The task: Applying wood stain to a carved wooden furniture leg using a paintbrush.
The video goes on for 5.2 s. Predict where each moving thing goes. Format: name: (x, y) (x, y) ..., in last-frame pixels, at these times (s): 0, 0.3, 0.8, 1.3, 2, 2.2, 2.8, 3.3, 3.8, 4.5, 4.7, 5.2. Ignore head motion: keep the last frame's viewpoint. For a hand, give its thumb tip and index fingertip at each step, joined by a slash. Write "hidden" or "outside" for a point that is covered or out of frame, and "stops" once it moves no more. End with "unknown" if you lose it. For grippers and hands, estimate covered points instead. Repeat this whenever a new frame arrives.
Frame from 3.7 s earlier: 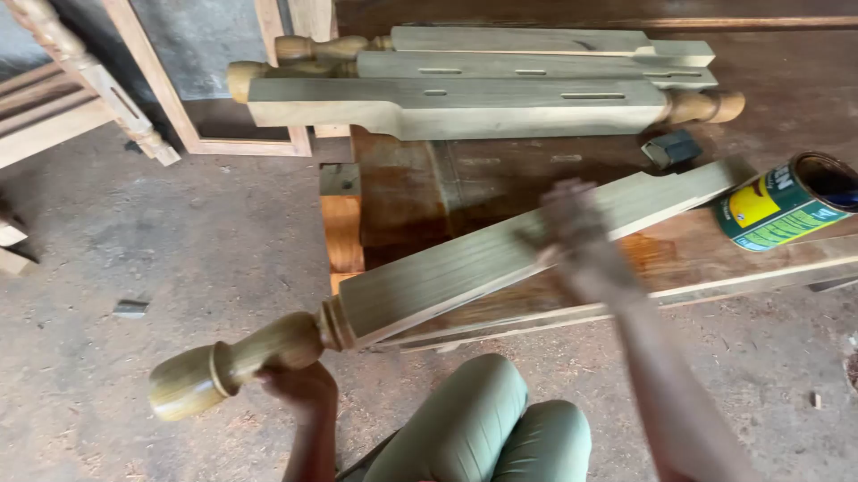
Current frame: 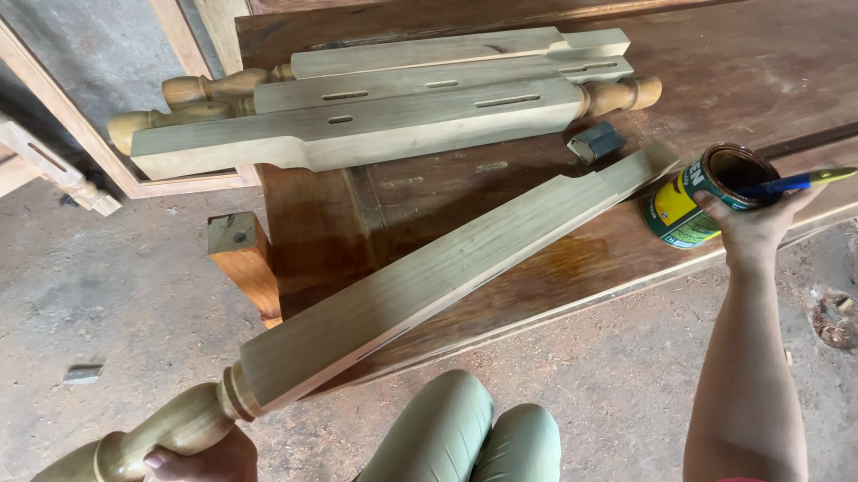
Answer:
carved wooden furniture leg: (402, 295) (403, 293) (403, 294) (398, 296) (401, 293) (401, 297) (400, 292) (387, 308) (389, 304) (381, 300) (392, 295) (406, 309)
green and yellow stain can: (705, 198) (712, 200) (707, 200) (707, 200) (707, 200) (707, 200) (693, 202) (724, 150) (469, 136) (437, 175) stops
blue and yellow paintbrush: (784, 185) (792, 188) (792, 171) (792, 159) (794, 166) (785, 166) (753, 169) (781, 119) (515, 104) (455, 152) stops
left hand: (174, 394)/(143, 455) (184, 389)/(151, 458) (188, 392)/(149, 459) (192, 397)/(141, 475) (182, 398)/(149, 464) (180, 396)/(140, 468) (224, 415)/(173, 458) (144, 466)/(184, 396) (163, 446)/(179, 386) (149, 441)/(166, 382) (150, 439)/(163, 381) (136, 424)/(168, 366)
right hand: (707, 210)/(824, 175) (706, 210)/(832, 182) (805, 167)/(812, 168) (831, 146)/(832, 137) (848, 152)/(853, 153) (813, 154)/(831, 144) (689, 187)/(805, 153) (713, 135)/(732, 121) (469, 137)/(534, 46) (441, 194)/(505, 105) (505, 198)/(528, 189) (532, 239)/(554, 235)

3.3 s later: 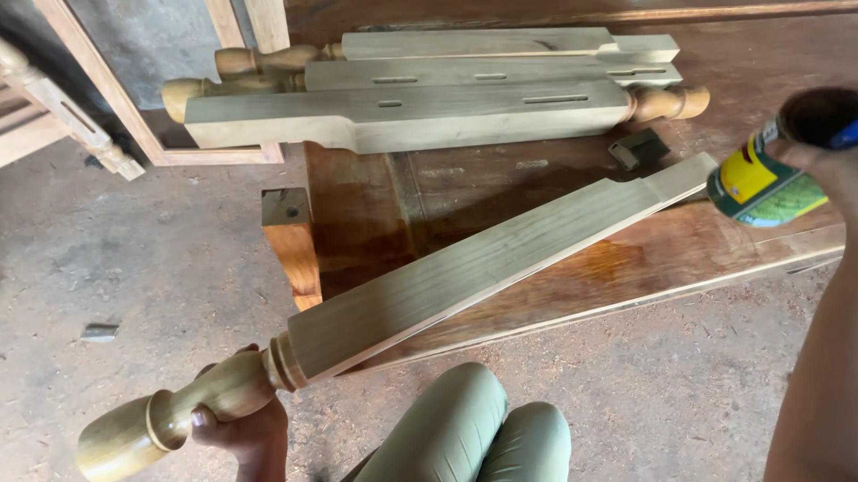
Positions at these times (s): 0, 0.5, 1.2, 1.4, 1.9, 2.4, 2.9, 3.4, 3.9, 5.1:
carved wooden furniture leg: (422, 292) (426, 289) (420, 284) (422, 281) (435, 296) (446, 292) stops
green and yellow stain can: (780, 163) (533, 126) (486, 164) (486, 164) (486, 164) (486, 164) (486, 164) (486, 164) (495, 164) (499, 160)
blue and yellow paintbrush: (845, 137) (586, 97) (509, 142) (509, 142) (509, 142) (507, 139) (533, 100) (538, 97) (532, 106) (556, 101)
left hand: (189, 421)/(224, 359) (208, 403)/(222, 348) (196, 397)/(210, 343) (196, 396)/(208, 342) (184, 380)/(212, 328) (200, 378)/(203, 335) (184, 372)/(96, 393) (453, 244)/(412, 167) (509, 200)/(464, 127) (509, 199)/(472, 139)
right hand: (769, 148)/(790, 135) (534, 127)/(609, 40) (490, 183)/(564, 99) (555, 193)/(573, 187) (579, 236)/(597, 235) (483, 146)/(515, 128) (528, 75)/(546, 78) (541, 74)/(561, 68) (525, 93)/(556, 64) (546, 92)/(571, 69)

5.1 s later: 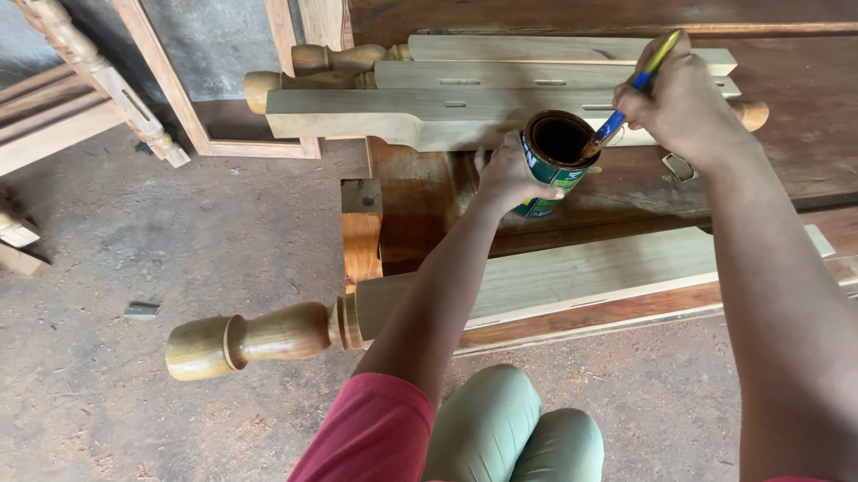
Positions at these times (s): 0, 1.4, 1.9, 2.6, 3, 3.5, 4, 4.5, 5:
carved wooden furniture leg: (499, 285) (499, 285) (499, 285) (499, 285) (499, 285) (499, 285) (511, 301) (487, 277) (501, 276)
blue and yellow paintbrush: (626, 104) (641, 90) (595, 96) (653, 93) (744, 147) (699, 247) (552, 284) (580, 274) (785, 258)
left hand: (561, 200)/(525, 139) (560, 200)/(520, 138) (558, 200)/(519, 134) (555, 199)/(516, 137) (527, 227)/(527, 202) (614, 475)/(627, 474) (256, 334)/(263, 325) (218, 305)/(224, 309) (207, 305)/(213, 313)
right hand: (620, 95)/(648, 72) (649, 58)/(697, 30) (579, 84)/(641, 26) (640, 73)/(695, 24) (814, 146)/(799, 151) (760, 255)/(724, 242) (591, 269)/(592, 267) (614, 259)/(625, 252) (819, 244)/(828, 245)

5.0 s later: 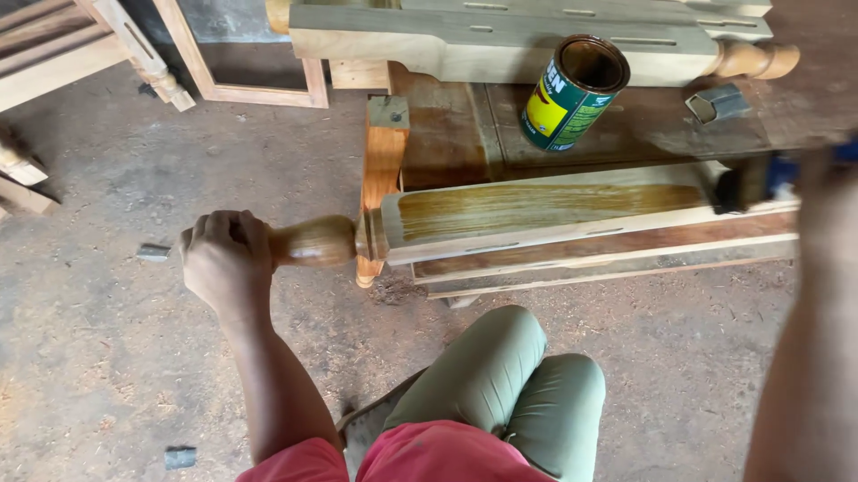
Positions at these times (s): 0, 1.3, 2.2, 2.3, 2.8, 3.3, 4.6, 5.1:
carved wooden furniture leg: (509, 212) (492, 223) (486, 225) (489, 226) (490, 224) (512, 215) (511, 214) (539, 206)
blue and yellow paintbrush: (791, 174) (472, 175) (469, 193) (481, 188) (475, 192) (683, 186) (562, 144) (424, 173)
right hand: (826, 155)/(835, 155) (471, 160)/(508, 137) (476, 170)/(506, 158) (492, 165)/(524, 151) (482, 169)/(512, 157) (698, 167)/(740, 156) (549, 144)/(577, 128) (424, 172)/(430, 154)

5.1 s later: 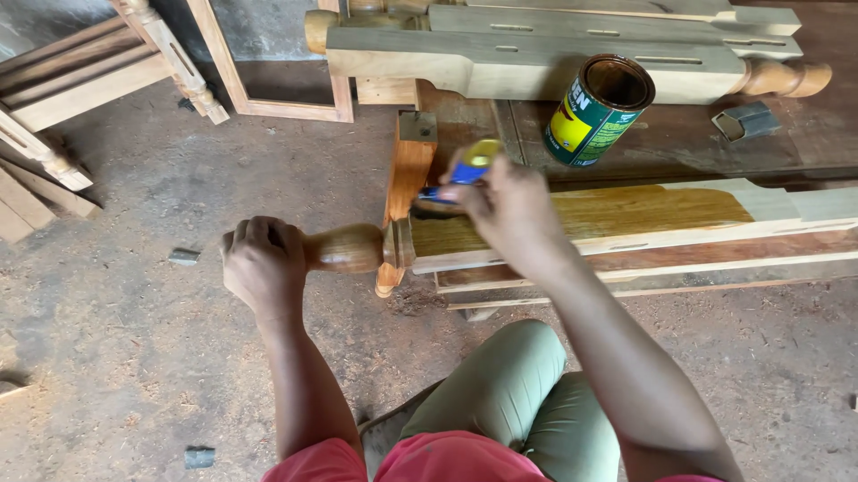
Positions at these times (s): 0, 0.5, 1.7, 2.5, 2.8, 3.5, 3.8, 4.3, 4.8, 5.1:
carved wooden furniture leg: (563, 218) (536, 225) (516, 227) (526, 225) stops
blue and yellow paintbrush: (456, 181) (695, 177) (548, 237) outside (799, 153) (832, 162) (827, 154) (782, 141) (830, 176) (666, 195)
right hand: (456, 180)/(462, 163) (694, 172)/(705, 172) (553, 245)/(560, 229) outside (791, 149)/(832, 142) (843, 150)/outside (839, 139)/outside (782, 123)/(816, 116) (833, 172)/outside (654, 185)/(681, 177)

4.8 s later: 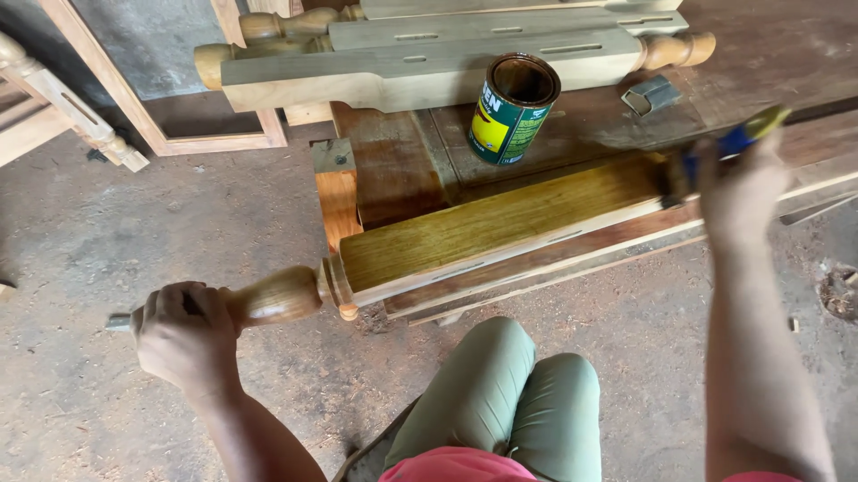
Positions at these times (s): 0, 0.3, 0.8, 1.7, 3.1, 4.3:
carved wooden furniture leg: (463, 237) (462, 234) (464, 238) (464, 233) (452, 242) (444, 248)
blue and yellow paintbrush: (717, 150) (573, 194) (800, 159) (786, 134) (794, 122) (781, 136)
left hand: (176, 288)/(195, 299) (175, 291)/(192, 299) (173, 297)/(191, 299) (178, 304)/(181, 302) (159, 324)/(167, 313) (141, 326)/(151, 319)
right hand: (719, 146)/(743, 131) (560, 186)/(582, 176) (824, 140)/(845, 126) (819, 108)/(831, 98) (809, 103)/(835, 95) (801, 112)/(811, 102)

